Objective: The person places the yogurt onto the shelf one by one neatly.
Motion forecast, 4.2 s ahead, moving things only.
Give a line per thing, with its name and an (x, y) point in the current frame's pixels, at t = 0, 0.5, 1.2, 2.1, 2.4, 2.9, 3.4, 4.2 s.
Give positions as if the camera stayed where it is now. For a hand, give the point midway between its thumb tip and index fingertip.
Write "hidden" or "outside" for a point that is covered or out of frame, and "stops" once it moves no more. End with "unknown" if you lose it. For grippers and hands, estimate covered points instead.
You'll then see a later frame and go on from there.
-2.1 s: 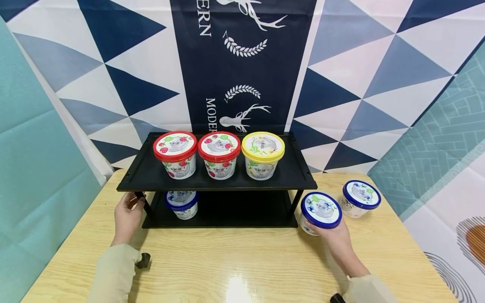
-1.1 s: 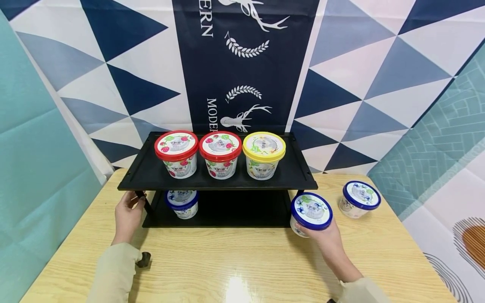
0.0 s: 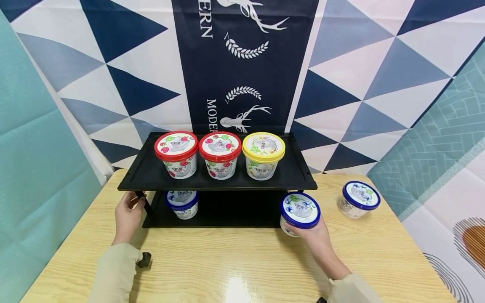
yogurt cup with blue lid: (299, 215) (296, 215) (289, 213) (277, 210) (274, 210) (269, 210) (265, 209) (261, 209)
right hand: (307, 212) (304, 213) (296, 211) (283, 207) (280, 207) (275, 208) (272, 208) (267, 206)

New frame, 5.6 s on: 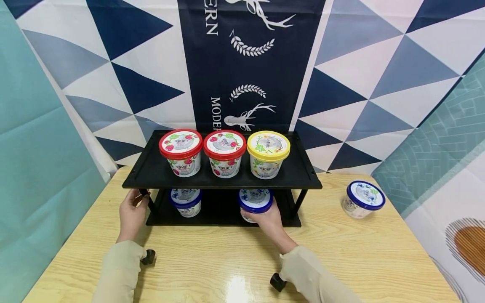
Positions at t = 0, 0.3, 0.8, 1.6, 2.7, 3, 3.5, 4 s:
yogurt cup with blue lid: (255, 204) (252, 203) (247, 203) (242, 202) (234, 201) (232, 201) (229, 201) (227, 201)

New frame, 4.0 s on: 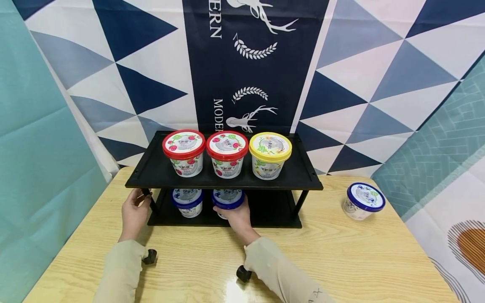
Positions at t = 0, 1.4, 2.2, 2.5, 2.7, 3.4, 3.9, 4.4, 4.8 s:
right hand: (236, 197) (235, 196) (233, 197) (232, 197) (233, 196) (233, 196) (234, 198) (241, 202) (256, 200)

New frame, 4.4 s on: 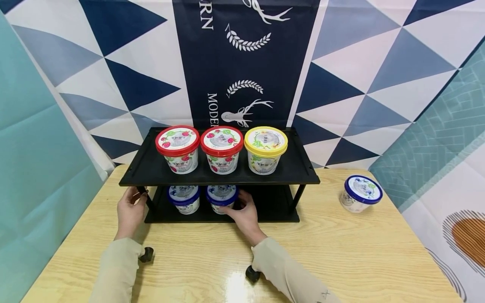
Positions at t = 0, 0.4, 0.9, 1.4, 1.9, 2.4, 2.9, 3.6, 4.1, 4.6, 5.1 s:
right hand: (238, 198) (253, 196) (272, 194) (290, 197) (308, 198) (341, 202) (371, 207) (380, 205) (376, 203) (375, 201) (373, 199)

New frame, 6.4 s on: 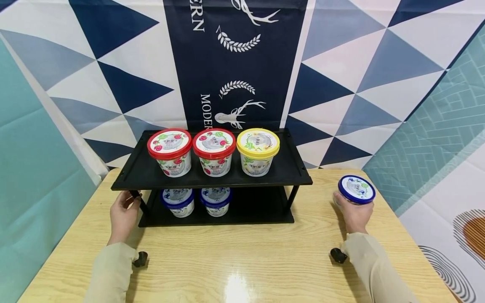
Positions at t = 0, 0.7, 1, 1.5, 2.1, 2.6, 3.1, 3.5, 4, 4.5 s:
yogurt cup with blue lid: (355, 194) (355, 193) (355, 194) (358, 198) (350, 199) (341, 201) (339, 203) (336, 205) (332, 208) (320, 209)
right hand: (362, 195) (362, 196) (363, 196) (368, 200) (357, 199) (349, 200) (347, 202) (345, 207) (340, 210) (328, 213)

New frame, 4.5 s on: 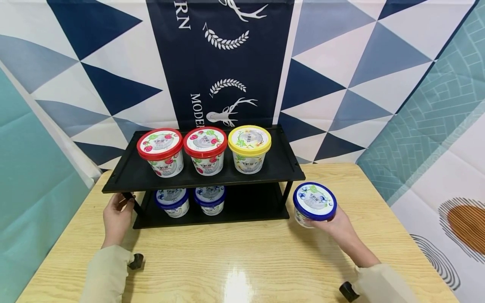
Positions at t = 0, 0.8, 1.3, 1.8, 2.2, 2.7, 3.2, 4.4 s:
yogurt cup with blue lid: (314, 205) (304, 206) (296, 205) (290, 203) (286, 202) (280, 202) (275, 201) (263, 199)
right hand: (322, 207) (312, 207) (304, 206) (298, 203) (293, 202) (288, 201) (282, 201) (270, 197)

